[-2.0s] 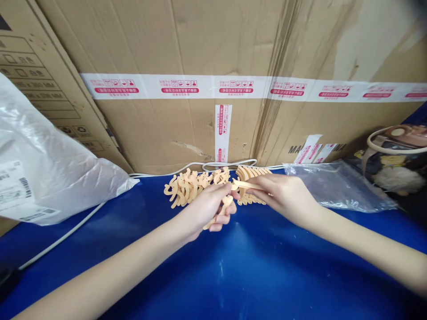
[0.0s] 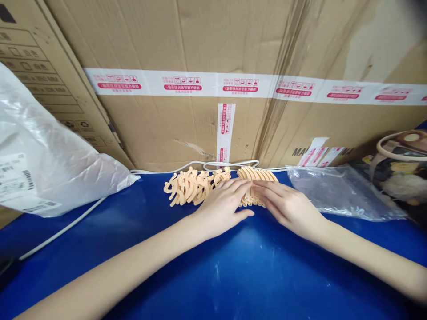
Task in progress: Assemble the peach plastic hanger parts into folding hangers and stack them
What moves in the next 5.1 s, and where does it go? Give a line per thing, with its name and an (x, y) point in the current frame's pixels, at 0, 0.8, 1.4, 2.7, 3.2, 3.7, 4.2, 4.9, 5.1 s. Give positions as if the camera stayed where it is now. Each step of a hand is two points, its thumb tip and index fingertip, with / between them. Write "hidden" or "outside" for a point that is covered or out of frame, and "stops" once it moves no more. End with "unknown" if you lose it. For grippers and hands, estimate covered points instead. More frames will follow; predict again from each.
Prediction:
long curved peach hanger arm: hidden (278, 188) (278, 188) (278, 188) (278, 188) (277, 186) (282, 186) (235, 254) (236, 260)
long curved peach hanger arm: hidden (274, 188) (274, 188) (274, 188) (274, 188) (274, 188) (277, 190) (233, 271) (234, 277)
left hand: (254, 213)/(255, 185) (222, 244)/(228, 230) (223, 260)/(228, 234) (221, 265)/(224, 231) (220, 265)/(224, 231) (220, 265)/(224, 232) (219, 266)/(223, 233) (211, 273)/(215, 271) (199, 282)/(206, 280)
right hand: (265, 200)/(252, 191) (240, 235)/(230, 223) (241, 234)/(232, 227) (238, 266)/(225, 230) (245, 244)/(235, 226) (272, 180)/(275, 175) (275, 180)/(276, 176) (243, 275)/(242, 266) (249, 287)/(252, 279)

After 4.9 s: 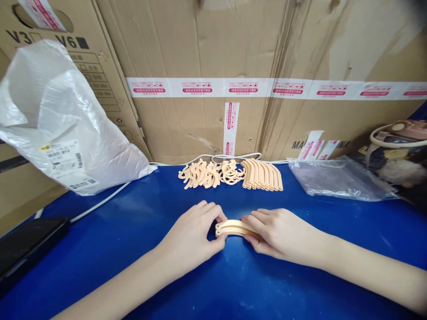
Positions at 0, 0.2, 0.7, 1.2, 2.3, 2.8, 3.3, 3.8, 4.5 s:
long curved peach hanger arm: (242, 224) (242, 228) (245, 243) (249, 250) stops
long curved peach hanger arm: (240, 231) (241, 235) (245, 251) (251, 260) stops
peach hanger hook: hidden hidden hidden hidden (226, 163) (222, 214) (251, 218) (251, 217) (254, 215)
short notched peach hanger extension: hidden hidden hidden hidden hidden hidden hidden (187, 176) (221, 193)
left hand: (222, 231)/(225, 230) (212, 237)/(218, 234) (229, 250)/(226, 246) (228, 260)/(227, 252) (189, 193)/(179, 191) (189, 194)/(180, 192) (189, 189)/(179, 181) (188, 180)/(183, 186) (207, 202)/(192, 208)
right hand: (249, 235)/(248, 232) (254, 242)/(257, 240) (258, 263)/(271, 256) (232, 172)/(234, 172) (224, 159)/(228, 164) (229, 226)/(236, 228) (259, 230)/(268, 232) (260, 227)/(271, 232) (263, 228)/(273, 229)

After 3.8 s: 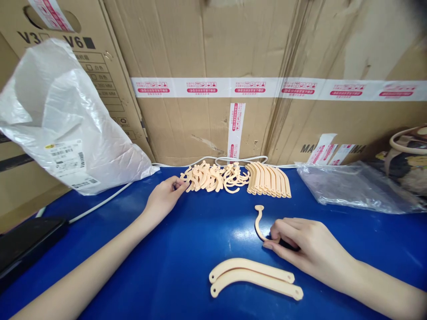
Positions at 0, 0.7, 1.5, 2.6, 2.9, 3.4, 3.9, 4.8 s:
short notched peach hanger extension: (189, 180) (225, 203) (224, 220) (226, 221) (226, 221) (226, 221) (226, 221) (221, 219)
short notched peach hanger extension: hidden (192, 177) (192, 177) (200, 194) (203, 200) (207, 203) (222, 229) (220, 226)
left hand: (191, 183)/(185, 190) (209, 209)/(193, 215) (209, 217)/(195, 223) unknown
right hand: (267, 240)/(280, 245) (271, 241)/(282, 242) (270, 239)/(281, 243) (273, 238)/(284, 244) (272, 239)/(283, 244) (273, 235)/(283, 244) (273, 235)/(283, 243) (240, 224)/(234, 223)

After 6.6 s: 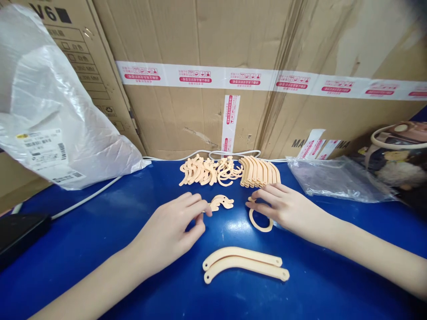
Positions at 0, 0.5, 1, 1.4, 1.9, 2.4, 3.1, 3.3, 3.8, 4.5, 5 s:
long curved peach hanger arm: (246, 264) (246, 264) (252, 262) (228, 240) (210, 235) (201, 253) (201, 229) (203, 232) (198, 228) (206, 232) (199, 231)
peach hanger hook: (253, 221) (260, 223) (249, 186) (246, 189) (247, 190) (247, 193) (245, 194) (244, 196) (245, 195) (245, 197) (247, 199)
left hand: (201, 216)/(210, 220) (218, 287)/(210, 279) (226, 272)/(216, 273) (222, 220)/(221, 223) (223, 233)/(213, 246) (226, 258)/(212, 256) (222, 229)/(225, 236) (226, 231)/(225, 241) (229, 233)/(230, 220) (236, 237)/(235, 231) (231, 234)/(232, 224)
right hand: (260, 207)/(247, 204) (258, 213)/(255, 214) (240, 202)/(243, 207) (240, 203)/(243, 208) (239, 204)/(241, 209) (238, 208)/(239, 213) (240, 208)/(238, 195) (240, 210)/(237, 194) (240, 211)/(238, 196) (244, 215)/(233, 186) (241, 215)/(235, 189)

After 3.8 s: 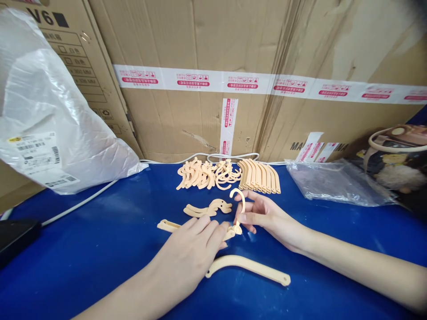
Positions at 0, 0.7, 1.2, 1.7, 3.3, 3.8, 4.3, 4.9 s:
long curved peach hanger arm: (250, 264) (250, 264) (250, 264) (250, 264) (250, 264) (250, 264) (250, 264) (257, 253)
long curved peach hanger arm: (195, 235) (203, 240) (196, 239) (196, 242) (193, 259) (193, 260) (195, 264) (197, 270)
peach hanger hook: (243, 201) (243, 203) (245, 205) (252, 205) (237, 205) (237, 206) (228, 201) (228, 203)
left hand: (226, 241)/(228, 227) (234, 246)/(232, 239) (228, 242)/(229, 231) (229, 243)/(233, 245) (228, 231)/(225, 247) (228, 232)/(225, 249) (234, 230)/(226, 235) (232, 231)/(230, 232)
right hand: (237, 218)/(236, 201) (242, 221)/(230, 191) (239, 222)/(233, 194) (241, 226)/(235, 193) unknown

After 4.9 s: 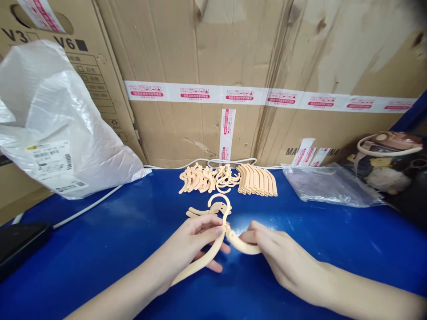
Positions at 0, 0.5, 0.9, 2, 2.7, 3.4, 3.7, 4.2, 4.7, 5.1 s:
long curved peach hanger arm: (255, 248) (250, 242) (251, 246) (255, 256) (252, 256) (247, 215) (250, 210) (254, 206) (256, 211) (256, 207)
long curved peach hanger arm: (202, 262) (199, 268) (201, 276) (203, 267) (207, 266) (193, 255) (237, 265) (251, 245) (253, 252) (258, 261)
peach hanger hook: (228, 203) (228, 207) (234, 212) (239, 213) (238, 217) (238, 211) (240, 211) (250, 212) stops
short notched peach hanger extension: (206, 214) (206, 214) (206, 214) (206, 214) (206, 214) (206, 214) (206, 214) (206, 214) (214, 215) (213, 201)
left hand: (232, 227)/(230, 230) (231, 230)/(230, 228) (235, 232)/(235, 238) (238, 239)/(235, 244) (236, 241)/(233, 249) (236, 255)/(237, 247) (237, 275)/(245, 265) (231, 245)/(232, 212) (196, 226)/(223, 216) (202, 212)/(220, 194)
right hand: (258, 244)/(240, 250) (244, 247)/(233, 235) (246, 252)/(233, 237) (245, 263)/(245, 265) (243, 261)/(239, 261) (249, 247)/(239, 232) (255, 223)/(254, 229) (264, 213)/(252, 207) (244, 259)/(243, 251) (252, 265)/(242, 261)

